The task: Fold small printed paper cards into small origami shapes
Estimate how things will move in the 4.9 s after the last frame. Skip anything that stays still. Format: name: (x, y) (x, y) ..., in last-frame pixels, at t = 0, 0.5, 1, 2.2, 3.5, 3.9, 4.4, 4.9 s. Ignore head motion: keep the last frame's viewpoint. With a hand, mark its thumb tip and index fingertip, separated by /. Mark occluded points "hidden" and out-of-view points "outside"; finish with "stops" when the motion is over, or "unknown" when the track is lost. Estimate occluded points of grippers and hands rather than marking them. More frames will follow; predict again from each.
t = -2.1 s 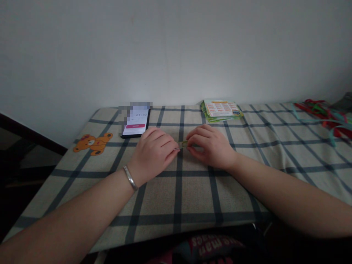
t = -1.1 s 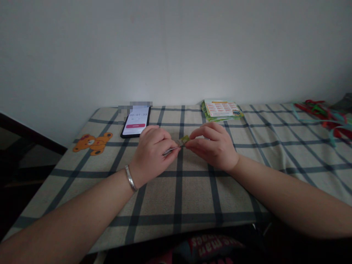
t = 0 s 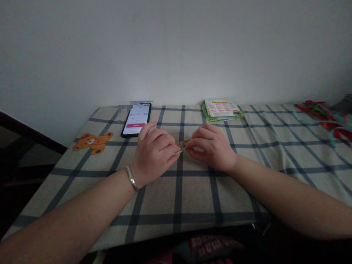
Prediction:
folded printed paper card: (181, 146) (182, 146) (182, 146) (182, 144) (182, 140) stops
left hand: (178, 148)/(176, 152) (179, 147)/(179, 151) (180, 148)/(180, 152) (180, 146)/(177, 149) (175, 144)/(176, 144) (171, 143)/(172, 130) (173, 143)/(174, 141) (175, 146)/(180, 134)
right hand: (188, 147)/(188, 148) (186, 148)/(187, 148) (186, 148)/(187, 149) (189, 146)/(191, 146) (195, 140)/(196, 142) (198, 137)/(199, 138) (196, 140)/(197, 140) (195, 136)/(194, 137)

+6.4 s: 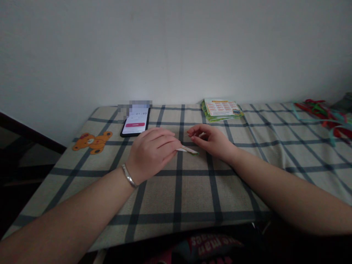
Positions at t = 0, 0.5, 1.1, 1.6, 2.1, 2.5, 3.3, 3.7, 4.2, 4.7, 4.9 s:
folded printed paper card: (184, 149) (182, 142) (182, 142) (181, 142) (182, 142) (181, 140) (181, 142) stops
left hand: (177, 148)/(181, 146) (172, 144)/(174, 143) (176, 147)/(179, 142) (177, 147)/(179, 145) (176, 144)/(177, 144) (177, 143)/(178, 145) (176, 143)/(178, 147) stops
right hand: (192, 139)/(188, 135) (197, 144)/(192, 139) (193, 142)/(191, 142) (191, 142)/(189, 142) (189, 142)/(189, 142) (189, 142)/(187, 142) (189, 145)/(188, 146) (187, 146)/(185, 144) (187, 145)/(186, 145) stops

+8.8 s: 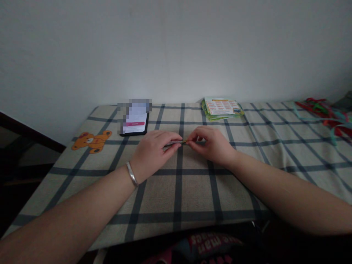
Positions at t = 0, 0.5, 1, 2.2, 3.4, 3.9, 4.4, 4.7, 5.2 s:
left hand: (180, 145)/(180, 141) (177, 142)/(178, 144) (179, 145)/(179, 147) (182, 145)/(181, 149) (181, 144)/(180, 147) (175, 142)/(181, 132) (170, 138)/(179, 134) (175, 141)/(178, 140) (173, 141)/(174, 141)
right hand: (189, 143)/(190, 144) (192, 144)/(190, 144) (189, 140)/(187, 145) (189, 148)/(189, 149) (193, 147)/(192, 146) (197, 136)/(197, 135) (196, 136)/(194, 130) (195, 139)/(191, 137) (190, 146)/(186, 141)

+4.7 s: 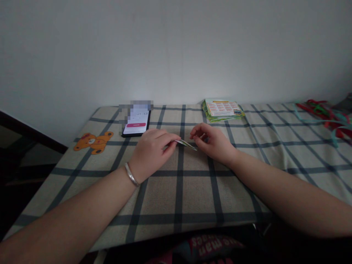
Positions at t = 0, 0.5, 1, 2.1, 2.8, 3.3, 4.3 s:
folded printed paper card: (183, 143) (182, 142) (181, 144) (181, 145) (183, 147) (182, 147) (182, 150)
left hand: (176, 142)/(179, 141) (174, 142)/(175, 142) (183, 148)/(176, 146) (180, 146)/(180, 148) (181, 147)/(180, 150) (183, 147)/(182, 149) (182, 149)/(181, 153)
right hand: (196, 141)/(191, 138) (191, 148)/(187, 143) (189, 144)/(189, 146) (190, 147)/(189, 146) (189, 148)/(187, 149) (191, 148)/(190, 148) (192, 151)/(191, 151)

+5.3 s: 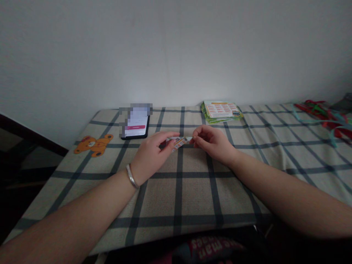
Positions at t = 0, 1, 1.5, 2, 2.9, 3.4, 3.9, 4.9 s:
folded printed paper card: (180, 142) (177, 140) (184, 132) (185, 134) (185, 134) (187, 138) (187, 141) (185, 144)
left hand: (175, 140)/(179, 135) (174, 139)/(172, 134) (182, 126)/(179, 124) (183, 132)/(182, 128) (188, 143)/(187, 126) (185, 143)/(188, 129) (184, 142)/(189, 132) (181, 145)/(187, 140)
right hand: (193, 139)/(194, 139) (184, 142)/(181, 142) (187, 130)/(188, 133) (188, 131)/(191, 135) (189, 136)/(188, 134) (192, 138)/(193, 138) (193, 139)/(194, 140) (195, 142)/(193, 142)

